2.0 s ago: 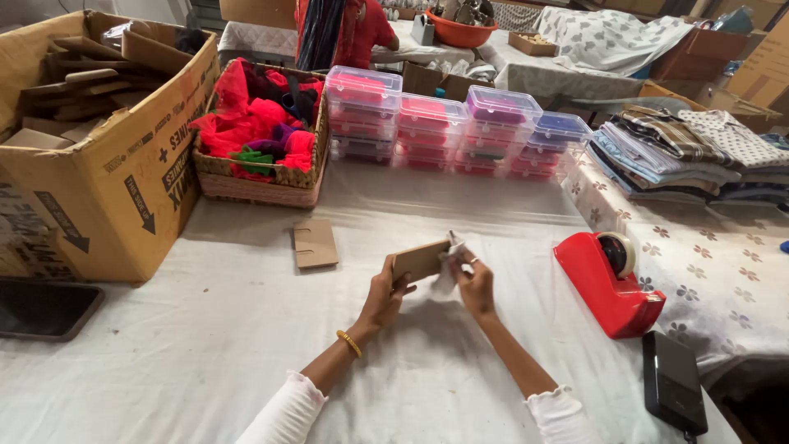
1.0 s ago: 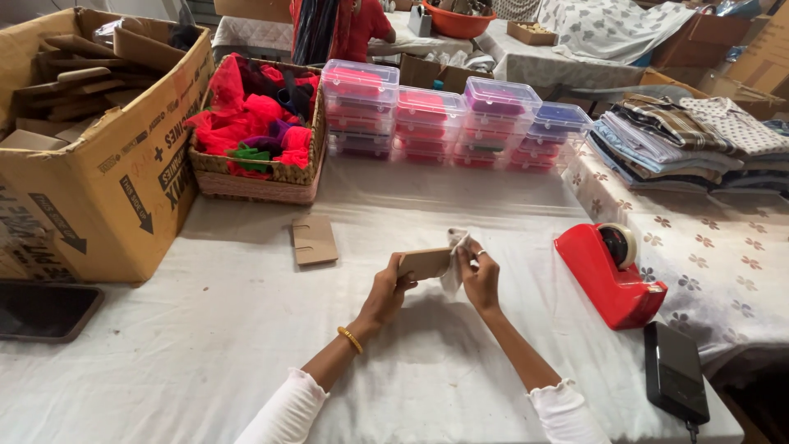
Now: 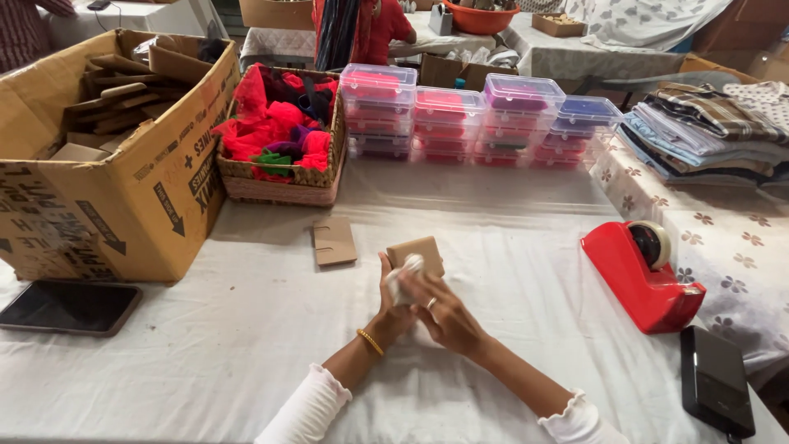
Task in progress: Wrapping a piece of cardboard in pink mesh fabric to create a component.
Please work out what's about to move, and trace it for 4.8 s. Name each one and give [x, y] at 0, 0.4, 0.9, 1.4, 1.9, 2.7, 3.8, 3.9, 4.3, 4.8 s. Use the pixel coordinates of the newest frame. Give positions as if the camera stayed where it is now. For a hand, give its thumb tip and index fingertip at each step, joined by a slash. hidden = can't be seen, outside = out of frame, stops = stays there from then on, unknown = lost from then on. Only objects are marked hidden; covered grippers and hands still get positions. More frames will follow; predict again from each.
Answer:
brown cardboard piece: [415, 255] [413, 265] [411, 265] [408, 265] [405, 266] [409, 267] [422, 268] [434, 265] [421, 270] [417, 268]
small white cloth: [404, 275] [441, 264] [437, 274] [434, 273] [432, 277] [425, 278] [435, 278] [417, 284] [442, 280] [444, 279]
left hand: [377, 258]/[428, 259] [379, 254]/[432, 253] [377, 254]/[430, 257] [374, 254]/[428, 255] [372, 255]/[428, 257] [376, 259]/[424, 259] [403, 266]/[433, 263] [406, 265]/[441, 273] [397, 267]/[430, 259] [389, 261]/[423, 256]
right hand: [412, 307]/[402, 279] [451, 271]/[442, 247] [447, 280]/[440, 265] [447, 281]/[440, 265] [441, 282]/[433, 263] [428, 294]/[419, 276] [437, 285]/[437, 267] [421, 302]/[421, 285] [446, 279]/[446, 260] [449, 275]/[445, 254]

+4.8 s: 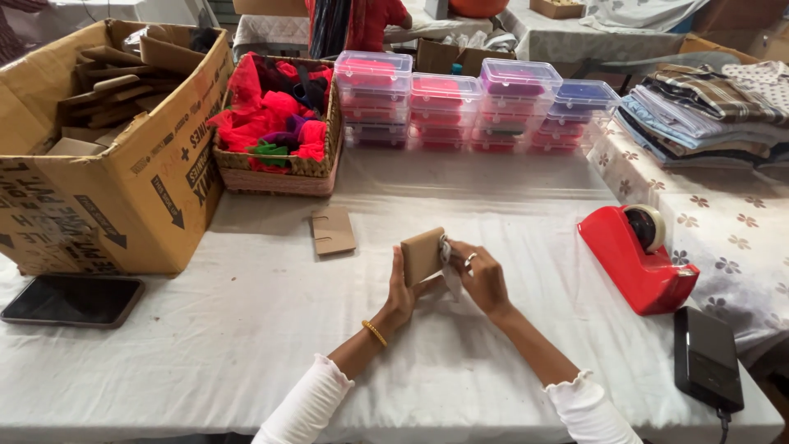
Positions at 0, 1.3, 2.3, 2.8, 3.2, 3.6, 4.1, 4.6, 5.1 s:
brown cardboard piece: [422, 255] [423, 258] [403, 243] [411, 233] [411, 254] [412, 244] [415, 245] [425, 251] [431, 253]
small white cloth: [449, 265] [438, 253] [460, 216] [406, 243] [420, 242] [415, 220] [420, 221] [435, 229] [452, 217]
left hand: [394, 249]/[427, 243] [402, 252]/[430, 239] [371, 234]/[397, 222] [378, 234]/[405, 215] [393, 245]/[415, 223] [401, 231]/[415, 213] [403, 233]/[423, 225] [414, 236]/[440, 235] [420, 243]/[442, 232]
right hand: [454, 261]/[449, 241] [440, 270]/[439, 240] [467, 222]/[481, 202] [400, 263]/[384, 244] [428, 244]/[425, 218] [421, 222]/[421, 200] [424, 235]/[423, 213] [428, 241]/[437, 206] [436, 239]/[439, 217]

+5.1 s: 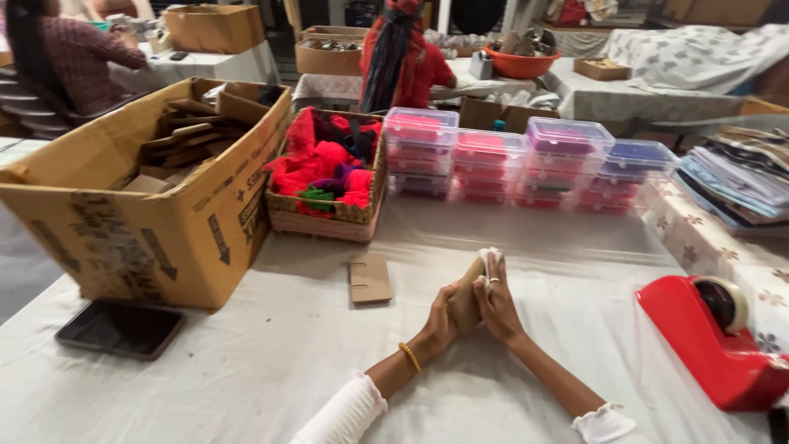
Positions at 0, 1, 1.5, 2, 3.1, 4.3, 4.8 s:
brown cardboard piece: [466, 296] [466, 310] [415, 313] [449, 298] [421, 287] [452, 291] [425, 277]
small white cloth: [489, 259] [479, 282] [419, 280] [452, 267] [426, 259] [458, 275] [410, 291]
left hand: [455, 284]/[478, 275] [435, 299]/[455, 286] [386, 282]/[426, 283] [432, 275]/[453, 272] [387, 264]/[427, 259] [445, 289]/[449, 269] [401, 282]/[422, 272]
right hand: [472, 281]/[475, 259] [490, 291]/[486, 276] [419, 304]/[415, 290] [451, 276]/[452, 250] [421, 268]/[424, 241] [459, 285]/[470, 259] [419, 310]/[414, 283]

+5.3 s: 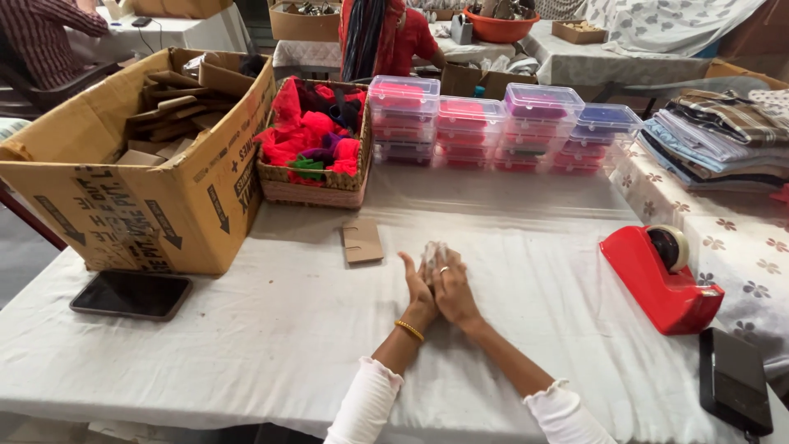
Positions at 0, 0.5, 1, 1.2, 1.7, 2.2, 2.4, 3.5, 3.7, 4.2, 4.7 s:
brown cardboard piece: [428, 271] [440, 270] [430, 265] [436, 253] [448, 252] [465, 296] [458, 282] [462, 292] [469, 287] [452, 284] [461, 287]
small white cloth: [434, 257] [454, 242] [441, 243] [418, 264] [421, 268] [469, 259] [455, 248] [472, 264] [493, 244] [458, 265] [481, 250]
left hand: [398, 255]/[435, 247] [401, 250]/[445, 245] [394, 251]/[433, 243] [389, 255]/[423, 247] [398, 251]/[439, 248] [459, 263]/[482, 275] [448, 258]/[468, 257] [469, 273]/[480, 272] [470, 270]/[481, 265] [438, 259]/[455, 262] [463, 271]/[475, 274]
right hand: [437, 269]/[439, 246] [451, 254]/[461, 230] [435, 263]/[447, 234] [425, 277]/[414, 250] [429, 279]/[419, 253] [470, 256]/[472, 257] [467, 251]/[461, 238] [469, 264]/[464, 251] [492, 243]/[486, 241] [462, 271]/[450, 255] [482, 248]/[478, 234]

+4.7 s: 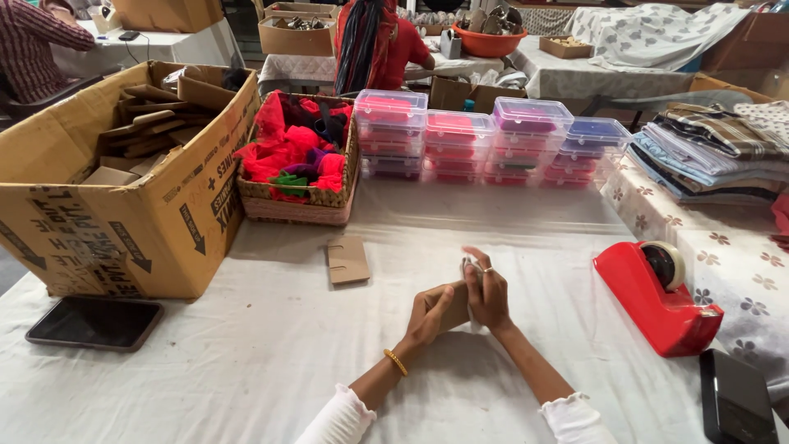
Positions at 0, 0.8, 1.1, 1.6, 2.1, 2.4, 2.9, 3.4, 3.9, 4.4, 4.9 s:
brown cardboard piece: [449, 305] [431, 303] [447, 302] [440, 301] [444, 302] [435, 304] [465, 281] [432, 279] [442, 305] [457, 312] [447, 286]
small white cloth: [470, 266] [433, 286] [462, 307] [457, 307] [461, 308] [442, 278] [479, 278] [456, 274] [444, 279] [464, 270] [468, 260]
left hand: [450, 288]/[463, 291] [421, 277]/[437, 280] [435, 280]/[454, 284] [433, 278]/[450, 281] [439, 283]/[455, 285] [431, 280]/[446, 285] [469, 311]/[469, 288] [426, 278]/[430, 274] [428, 281]/[441, 286] [478, 322]/[461, 297] [449, 297]/[445, 280]
right hand: [470, 265]/[466, 250] [443, 292]/[427, 269] [459, 274]/[449, 255] [457, 271]/[454, 245] [461, 271]/[453, 250] [445, 286]/[434, 263] [499, 256]/[490, 259] [471, 265]/[473, 245] [446, 281]/[441, 255] [465, 273]/[467, 261] [469, 268]/[472, 246]

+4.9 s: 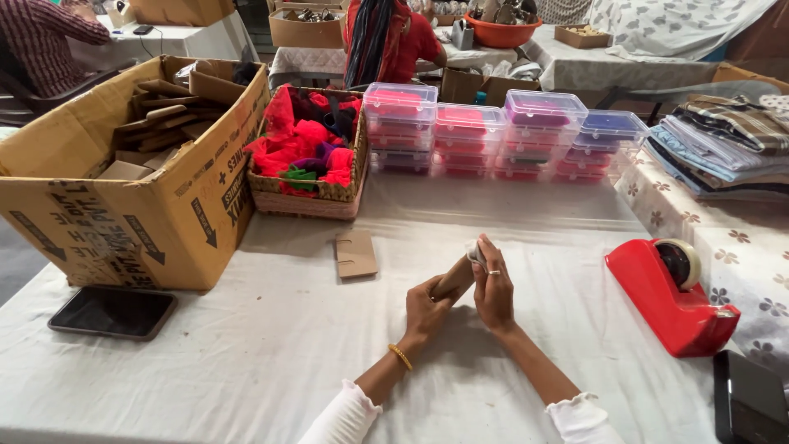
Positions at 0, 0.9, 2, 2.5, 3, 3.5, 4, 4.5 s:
brown cardboard piece: [455, 280] [457, 277] [447, 282] [447, 281] [450, 283] [448, 282] [447, 281] [435, 274]
small white cloth: [476, 254] [432, 285] [470, 276] [468, 271] [469, 277] [459, 284] [458, 283] [458, 261]
left hand: [456, 290]/[453, 274] [450, 295]/[447, 294] [449, 294]/[448, 276] [453, 294]/[449, 277] [453, 295]/[449, 280] [448, 297]/[453, 280] [449, 294]/[449, 284] [440, 276]/[435, 268]
right hand: [476, 262]/[480, 240] [456, 285]/[429, 272] [479, 276]/[467, 251] [482, 276]/[468, 252] [471, 277]/[466, 254] [459, 274]/[452, 260] [463, 280]/[446, 262] [461, 272]/[454, 250]

